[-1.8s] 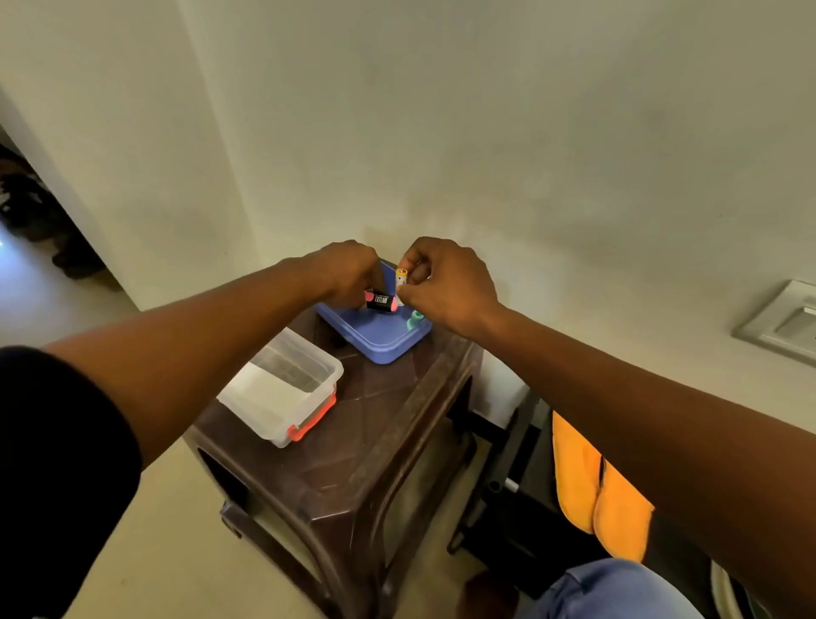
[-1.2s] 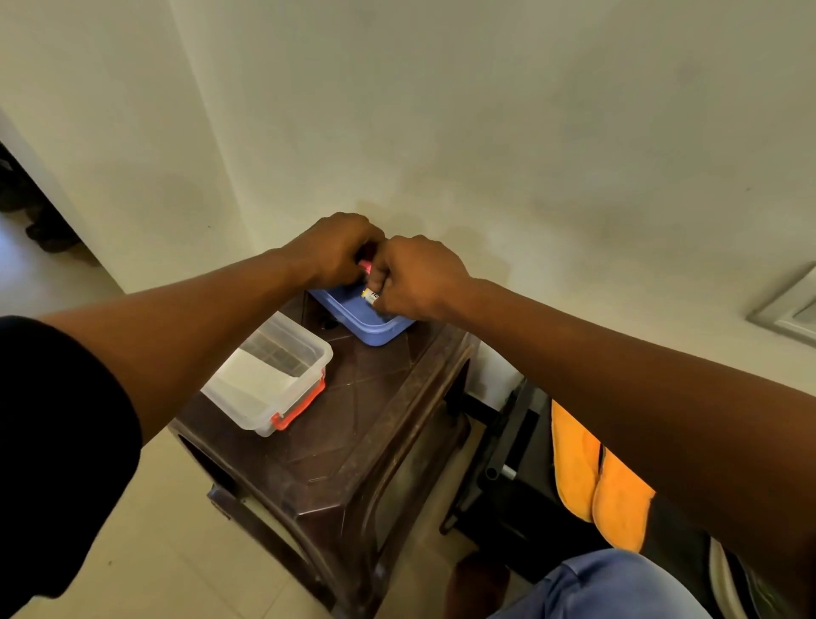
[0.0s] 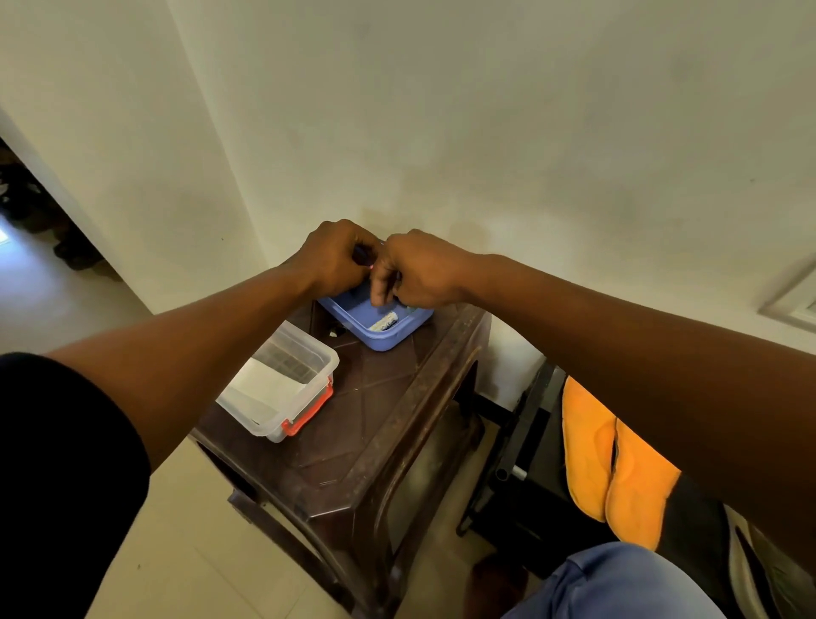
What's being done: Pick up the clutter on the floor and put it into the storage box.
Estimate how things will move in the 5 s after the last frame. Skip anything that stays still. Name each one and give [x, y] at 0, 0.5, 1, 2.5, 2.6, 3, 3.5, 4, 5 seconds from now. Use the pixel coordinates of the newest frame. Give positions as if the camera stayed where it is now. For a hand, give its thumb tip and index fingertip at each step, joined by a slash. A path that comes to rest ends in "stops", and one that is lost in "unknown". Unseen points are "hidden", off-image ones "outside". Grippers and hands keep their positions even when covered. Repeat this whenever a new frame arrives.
left hand: [363, 274]/[383, 264] [425, 269]/[446, 267] outside unknown
right hand: [397, 291]/[376, 300] [530, 310]/[508, 305] outside outside outside outside outside outside outside

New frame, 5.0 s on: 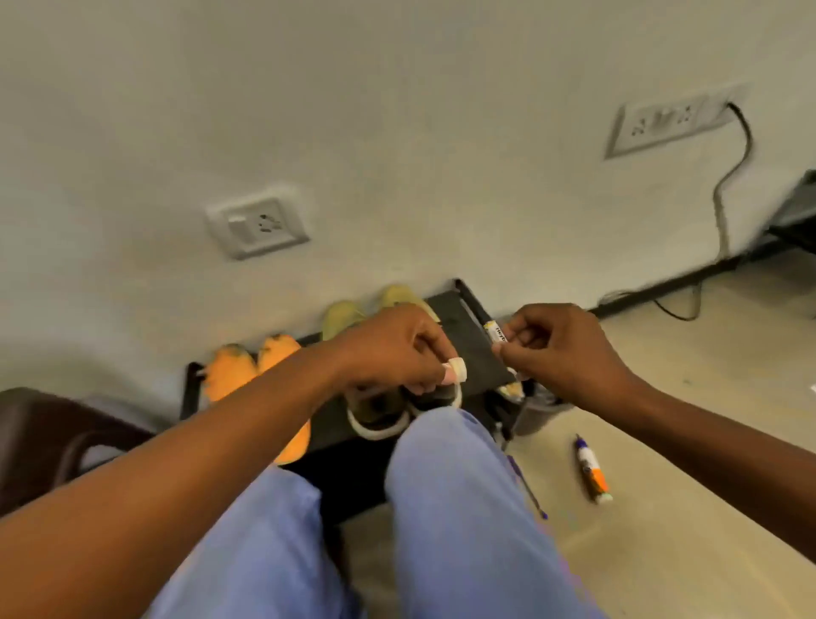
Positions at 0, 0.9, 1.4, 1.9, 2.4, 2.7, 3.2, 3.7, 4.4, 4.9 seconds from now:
white battery: [496, 334] outside outside outside outside stops
small cream nail polish bottle: [453, 371] outside outside outside outside outside outside stops
left hand: [448, 380]/[455, 372] outside outside outside outside outside outside outside outside outside
right hand: [498, 350]/[505, 350] outside outside outside outside outside outside outside outside outside

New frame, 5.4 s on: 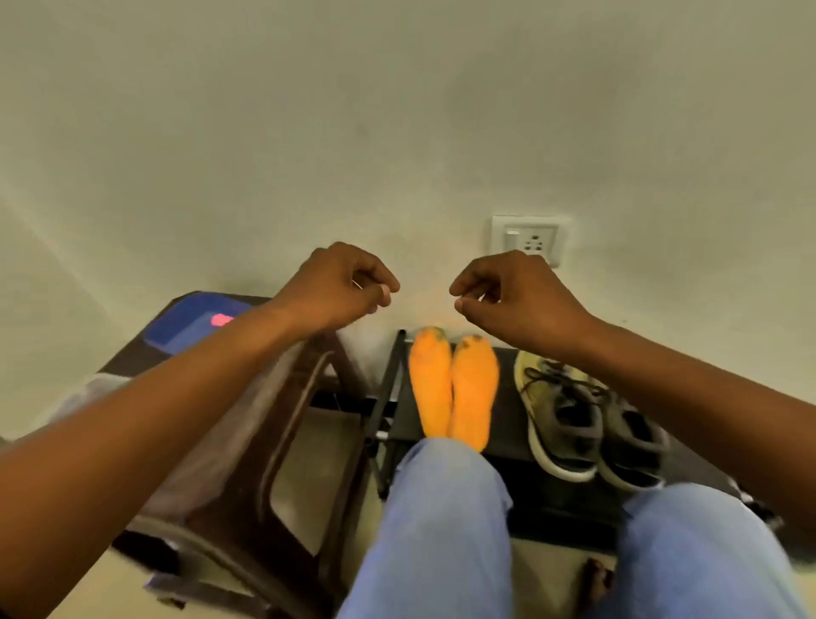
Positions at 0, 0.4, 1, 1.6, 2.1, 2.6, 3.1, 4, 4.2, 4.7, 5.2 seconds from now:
white and orange glue bottle: hidden outside outside outside outside [697, 606] outside outside [703, 376] [273, 316] [183, 323]
blue ballpoint pen: hidden outside outside outside outside outside [741, 600] outside [775, 367] [348, 300] [257, 310]
left hand: [380, 292]/[399, 288] [764, 417]/[792, 424] outside outside outside/[731, 616] [716, 615]/[685, 581] outside/[678, 589] outside [756, 372]/[711, 381] [276, 299]/[276, 309] [191, 303]/[153, 305]
right hand: [459, 300]/[452, 294] outside outside outside outside outside outside outside [774, 415]/[780, 415] [362, 330]/[365, 333] [266, 334]/[268, 334]

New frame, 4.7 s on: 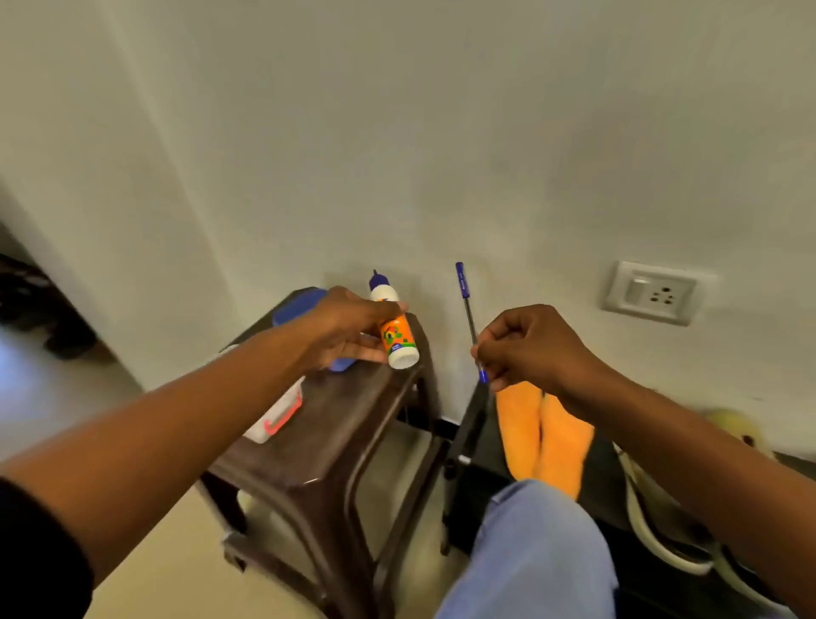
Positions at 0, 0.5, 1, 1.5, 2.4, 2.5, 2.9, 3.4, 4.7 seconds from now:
pink and black highlighter: hidden [345, 322] [345, 322] [345, 322] [345, 322] [345, 322] [345, 322] [339, 320] [294, 315]
white and orange glue bottle: [394, 323] [306, 314] [323, 326] [321, 323] [313, 318] stops
blue ballpoint pen: [471, 322] [380, 316] [388, 329] [361, 319] [286, 314] [290, 315] [302, 329] [303, 329] hidden
left hand: [404, 309]/[398, 318] [317, 299]/[286, 295] [332, 307]/[294, 291] [322, 301]/[296, 287] [282, 287]/[265, 282] [289, 290]/[271, 286] [286, 293]/[277, 296] [291, 299]/[283, 293] [295, 292]/[281, 293]
right hand: [481, 353]/[482, 356] [382, 339]/[384, 339] [391, 351]/[393, 352] [370, 338]/[371, 340] [339, 314]/[338, 310] [340, 311]/[337, 306] [330, 318]/[333, 302] [330, 317]/[337, 294] [304, 327]/[319, 300]

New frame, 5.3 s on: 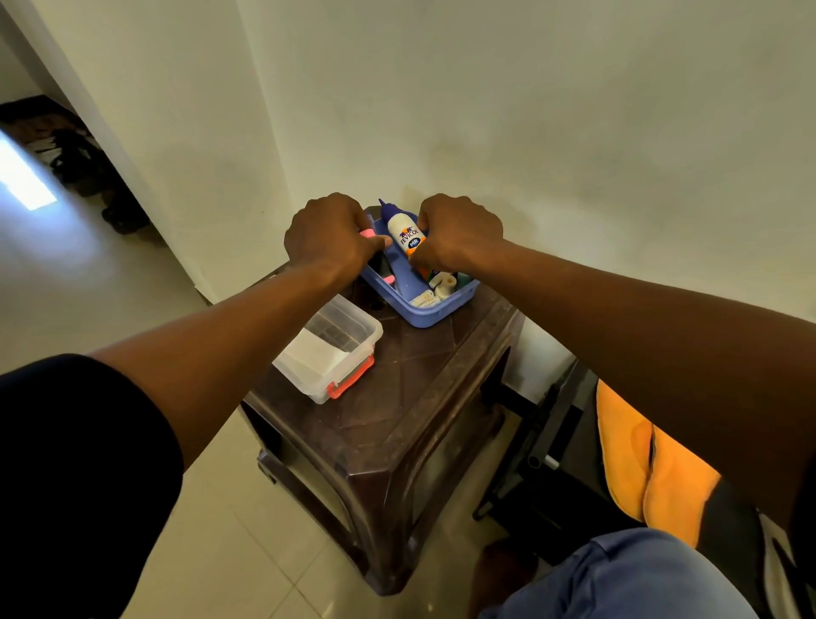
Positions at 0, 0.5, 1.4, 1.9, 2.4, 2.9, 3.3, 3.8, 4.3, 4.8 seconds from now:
pink and black highlighter: [379, 259] hidden hidden hidden hidden hidden hidden hidden hidden [394, 278]
small cream nail polish bottle: [444, 286] [444, 286] [428, 258] [404, 264] stops
small teal nail polish bottle: [463, 279] [463, 279] [463, 279] [463, 279] [448, 265] [431, 249] [407, 268] [411, 278] stops
white and orange glue bottle: [412, 244] [420, 240] [438, 254] [438, 254] [438, 254] [438, 254] [422, 243] [429, 249] [435, 260] [447, 268]
blue ballpoint pen: hidden hidden hidden [395, 281] [395, 281] [395, 281] [395, 277] [395, 273] [394, 268] [391, 249]
left hand: [389, 230]/[361, 220] [429, 274]/[417, 272] [428, 258]/[425, 242] [413, 257]/[398, 240] [396, 251]/[396, 231] [432, 253]/[423, 237] [411, 274]/[399, 253] [414, 277]/[404, 270] [380, 251]/[389, 245] [399, 237]/[365, 213]
right hand: [413, 261]/[426, 227] [419, 253]/[435, 237] [432, 256]/[442, 247] [461, 265]/[460, 252] [454, 279]/[451, 241] [429, 235]/[439, 229] [419, 252]/[428, 231] [430, 250]/[433, 224] [432, 251]/[433, 234] [420, 250]/[409, 244]

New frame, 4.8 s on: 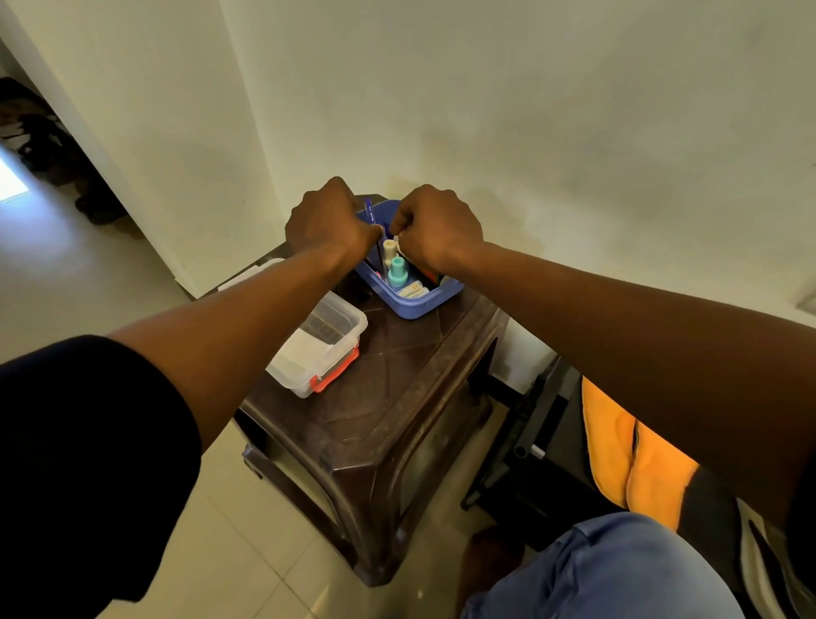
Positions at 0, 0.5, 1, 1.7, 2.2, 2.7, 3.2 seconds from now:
blue ballpoint pen: [376, 239] [379, 210] [416, 245] hidden hidden [411, 261] [411, 261]
left hand: [384, 226]/[349, 201] [378, 185]/[340, 154] [389, 209]/[376, 199] [380, 237]/[390, 229] [373, 234]/[388, 225] [345, 220]/[341, 199] [331, 227]/[330, 229]
right hand: [406, 240]/[395, 234] [410, 208]/[405, 217] [421, 242]/[420, 242] [416, 252]/[417, 245] [421, 256]/[418, 256] [441, 238]/[439, 225] [459, 245]/[462, 237]

